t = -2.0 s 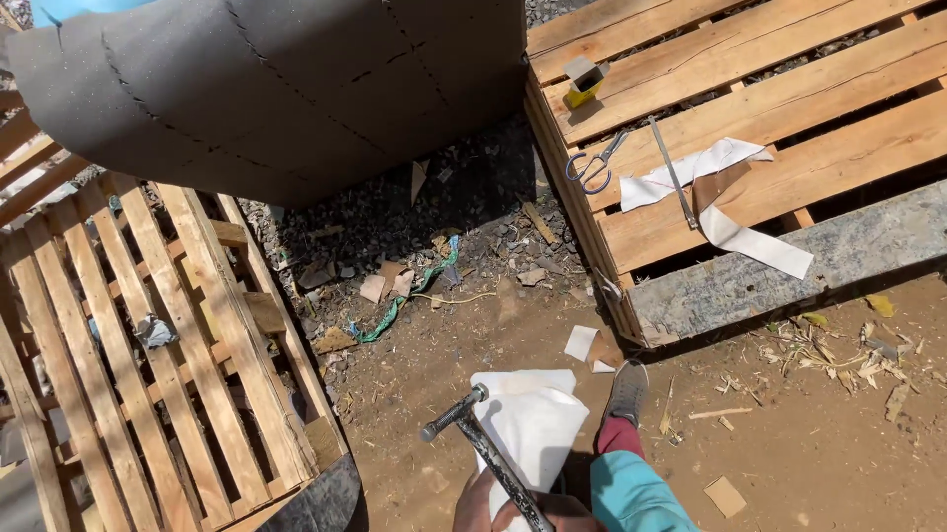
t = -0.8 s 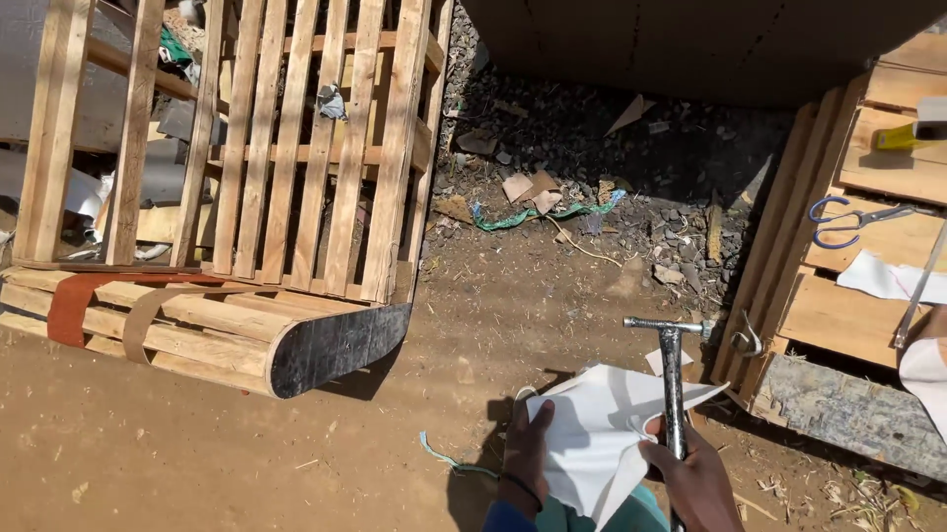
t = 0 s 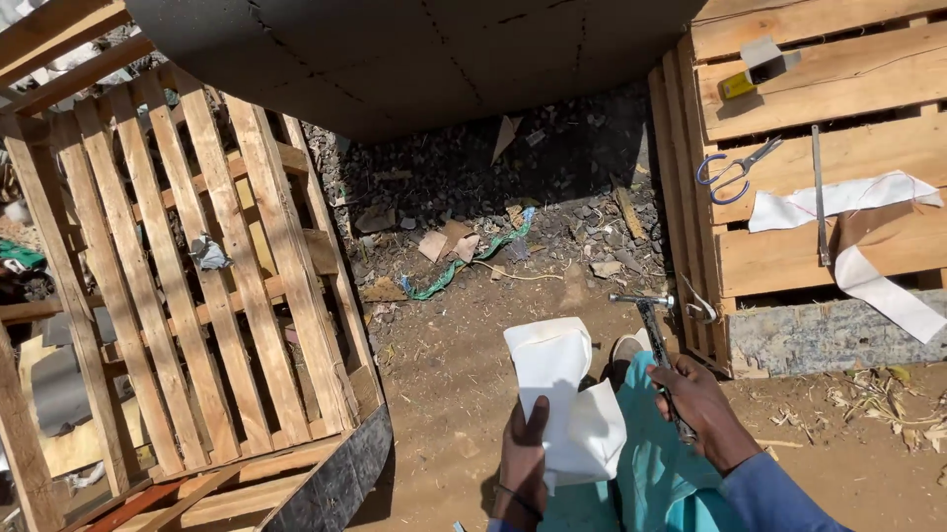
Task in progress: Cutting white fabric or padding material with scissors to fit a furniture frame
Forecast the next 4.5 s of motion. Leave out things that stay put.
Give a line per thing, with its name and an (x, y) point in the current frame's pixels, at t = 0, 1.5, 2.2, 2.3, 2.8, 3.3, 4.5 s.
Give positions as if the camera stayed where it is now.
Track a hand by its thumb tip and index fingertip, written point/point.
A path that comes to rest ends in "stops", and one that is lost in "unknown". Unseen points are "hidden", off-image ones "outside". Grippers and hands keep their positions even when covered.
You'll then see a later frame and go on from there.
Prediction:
white fabric piece: (565, 399) (698, 199) outside outside outside outside outside
metal hammer: (658, 350) (776, 201) (763, 176) stops
blue-handled scissors: (738, 168) (738, 168) (796, 93) (791, 73) outside outside outside
left hand: (543, 399)/(547, 383) (682, 189)/(627, 225) outside/(692, 13) outside outside unknown
right hand: (650, 365)/(655, 377) (738, 211)/(745, 218) (784, 139)/(754, 136) (768, 102)/(738, 101) outside outside outside

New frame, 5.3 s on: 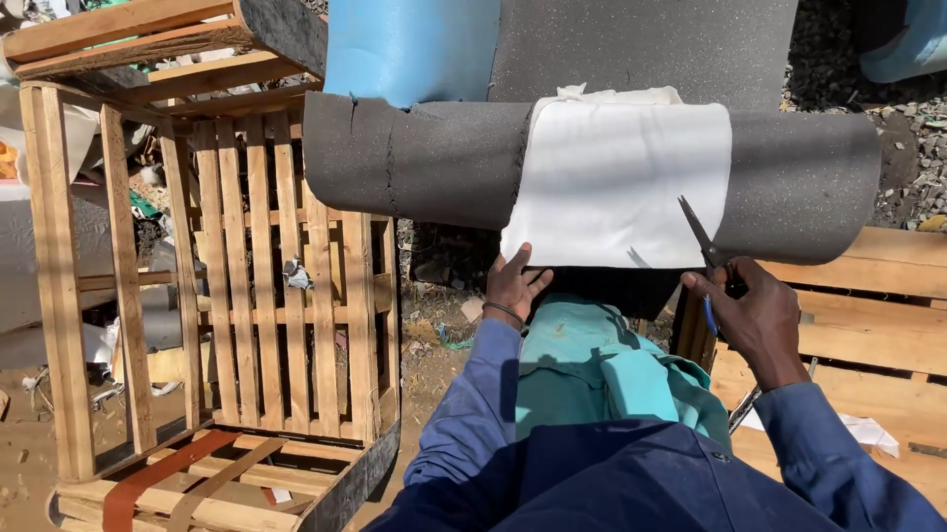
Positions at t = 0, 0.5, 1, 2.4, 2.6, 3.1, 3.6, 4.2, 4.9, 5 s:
white fabric piece: (621, 180) (619, 189) (621, 191) (601, 184) (611, 180) (606, 181) (602, 180) (609, 179) (617, 181) (619, 180)
blue-handled scissors: (709, 259) (601, 323) (589, 301) (570, 291) (566, 294) (572, 286) (574, 282) (576, 291) (577, 286) (577, 279)
left hand: (526, 252)/(499, 254) (531, 243)/(513, 248) (539, 234)/(526, 239) (541, 239)/(533, 251) (545, 246)/(546, 251) (541, 244)/(529, 256) (539, 246)/(528, 252) (541, 250)/(546, 256) (547, 253)/(544, 255) (545, 253)/(537, 254)
right hand: (689, 278)/(720, 299) (582, 330)/(615, 360) (575, 297)/(587, 338) (548, 271)/(544, 310) (545, 278)/(548, 319) (552, 267)/(549, 313) (557, 268)/(549, 314) (552, 279)/(556, 323) (557, 274)/(553, 324) (556, 265)/(546, 315)

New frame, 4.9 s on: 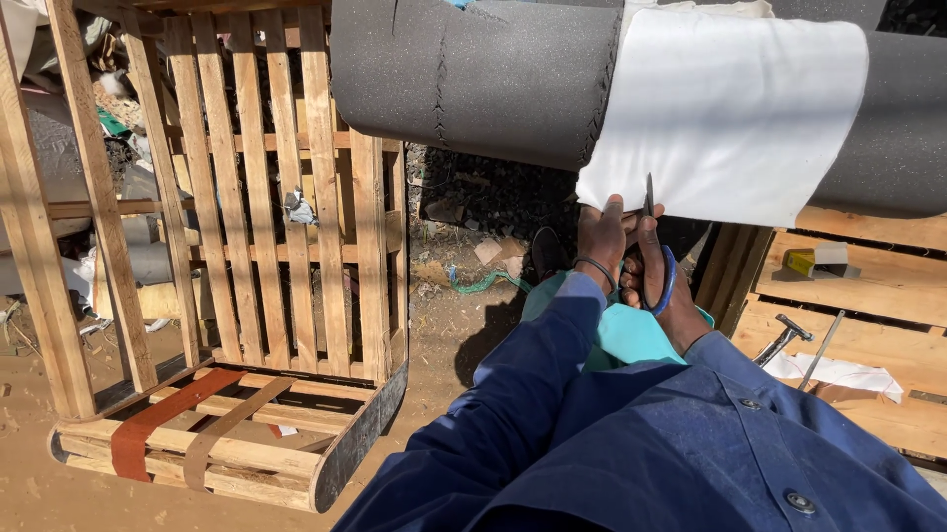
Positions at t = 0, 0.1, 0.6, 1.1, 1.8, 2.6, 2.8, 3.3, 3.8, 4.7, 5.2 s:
white fabric piece: (728, 115) (730, 114) (725, 113) (719, 106) (723, 105) (727, 92) (726, 97) (725, 102) (739, 95) (743, 91) (747, 92)
blue-handled scissors: (656, 236) (658, 229) (660, 214) (656, 199) (664, 178) (668, 168) (663, 174) (666, 170) (671, 167) (675, 170) (678, 173)
left hand: (617, 198)/(605, 199) (615, 197)/(596, 198) (607, 197)/(606, 204) (604, 197)/(600, 209) (604, 193)/(577, 196) (609, 187)/(602, 201) (612, 196)/(597, 197) (605, 208)/(604, 207) (548, 198)/(538, 198) (624, 134)/(605, 131) (635, 119)/(602, 116)
right hand: (641, 223)/(624, 277) (645, 213)/(618, 268) (650, 193)/(622, 250) (641, 181)/(634, 239) (652, 159)/(643, 215) (658, 151)/(649, 209) (655, 156)/(649, 213) (656, 152)/(660, 209) (659, 146)/(666, 203) (665, 152)/(668, 217) (667, 153)/(672, 217)

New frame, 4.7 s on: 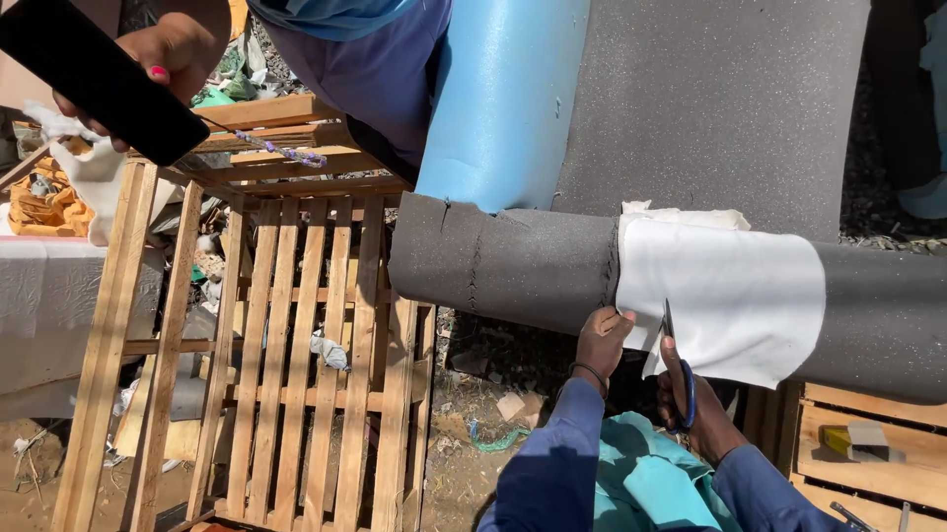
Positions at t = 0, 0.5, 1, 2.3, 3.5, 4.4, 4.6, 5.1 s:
white fabric piece: (721, 296) (724, 297) (715, 297) (718, 296) (700, 301) (692, 299) (685, 296) (682, 295)
blue-handled scissors: (675, 355) (679, 357) (675, 361) (680, 368) (663, 370) (649, 346) (643, 353) (640, 338)
left hand: (629, 316)/(613, 309) (637, 305)/(610, 298) (643, 301)/(609, 302) (644, 331)/(644, 324) (632, 392)/(605, 363) (605, 425)/(606, 405) (595, 429)/(595, 413) (587, 430)/(586, 418)
right hand: (663, 339)/(675, 397) (666, 339)/(680, 397) (663, 348)/(676, 401) (676, 347)/(662, 401) (649, 353)/(656, 406) (636, 338)/(657, 383) (630, 346)/(658, 389) (626, 329)/(646, 373)

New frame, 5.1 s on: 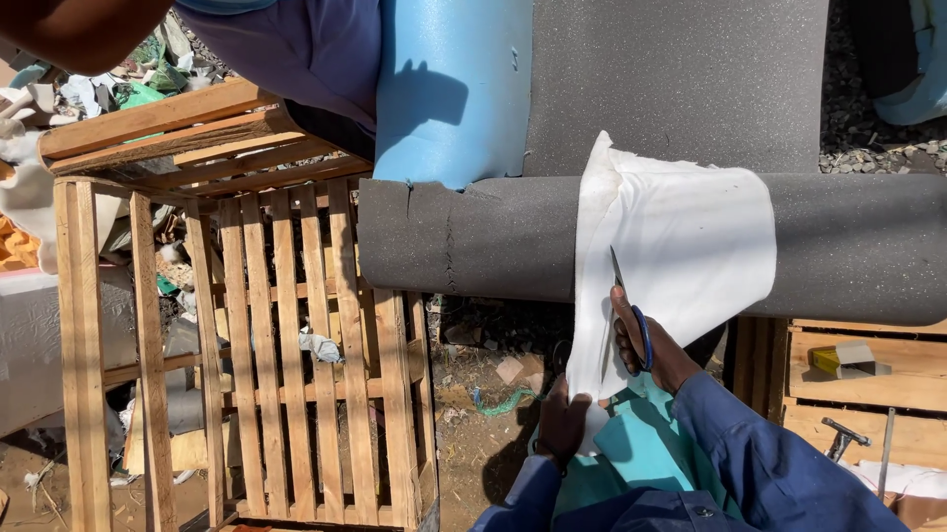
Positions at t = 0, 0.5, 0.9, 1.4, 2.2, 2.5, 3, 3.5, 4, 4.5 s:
white fabric piece: (666, 251) (664, 255) (663, 255) (672, 241) (659, 239) (673, 235) (675, 238) (667, 234) (655, 243) (645, 247)
blue-handled scissors: (627, 300) (611, 298) (612, 302) (615, 304) (618, 303) (623, 285) (630, 293) (625, 294) (619, 296) (608, 292)
left hand: (585, 395)/(583, 381) (551, 385)/(543, 370) (550, 385)/(550, 375) (552, 318)/(531, 305) (545, 219)/(538, 224) (605, 236)/(567, 244) (606, 240)/(602, 242) (594, 232)/(581, 242) (594, 267)/(571, 274) (591, 301)/(566, 301)
right hand: (612, 293)/(637, 334) (598, 287)/(622, 328) (594, 295)/(618, 336) (599, 292)/(611, 337) (602, 293)/(622, 335) (607, 281)/(622, 330) (609, 280)/(627, 327) (603, 280)/(619, 333) (603, 284)/(619, 330) (591, 280)/(611, 327)

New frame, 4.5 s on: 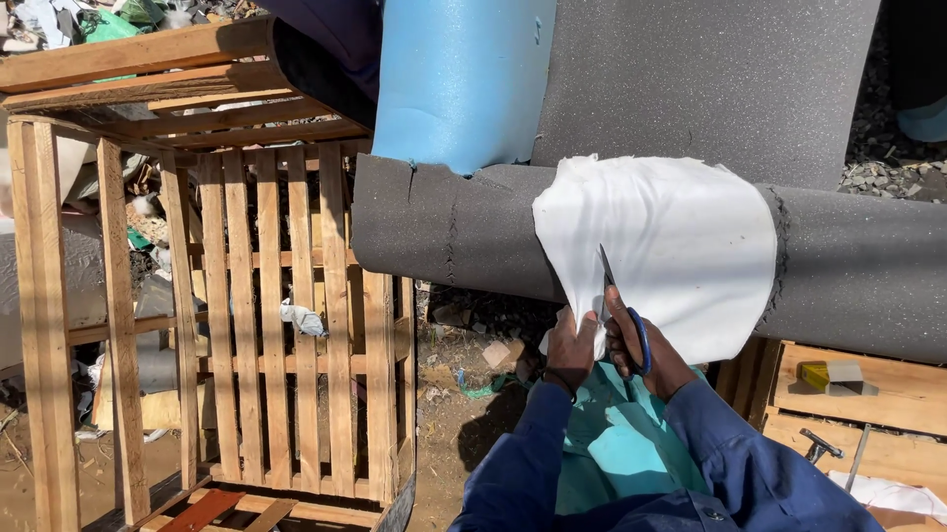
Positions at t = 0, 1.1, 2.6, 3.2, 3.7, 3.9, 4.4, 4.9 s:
white fabric piece: (658, 251) (650, 249) (657, 237) (658, 231) (660, 233) (655, 231) (662, 233) (664, 230)
blue-handled scissors: (618, 300) (600, 267) (607, 271) (610, 271) (613, 281) (619, 278) (610, 266) (608, 268)
left hand: (596, 304)/(567, 298) (586, 327)/(560, 320) (574, 203)/(538, 220) (571, 212)/(551, 215) (571, 220)/(565, 217) (567, 210)/(551, 214) (572, 218)/(572, 224) (576, 244)/(576, 244)
right hand: (603, 286)/(617, 336) (581, 256)/(605, 303) (583, 263)/(614, 300) (588, 263)/(625, 306) (586, 276)/(623, 317) (590, 278)/(619, 328) (589, 253)/(617, 299) (593, 248)/(615, 298)

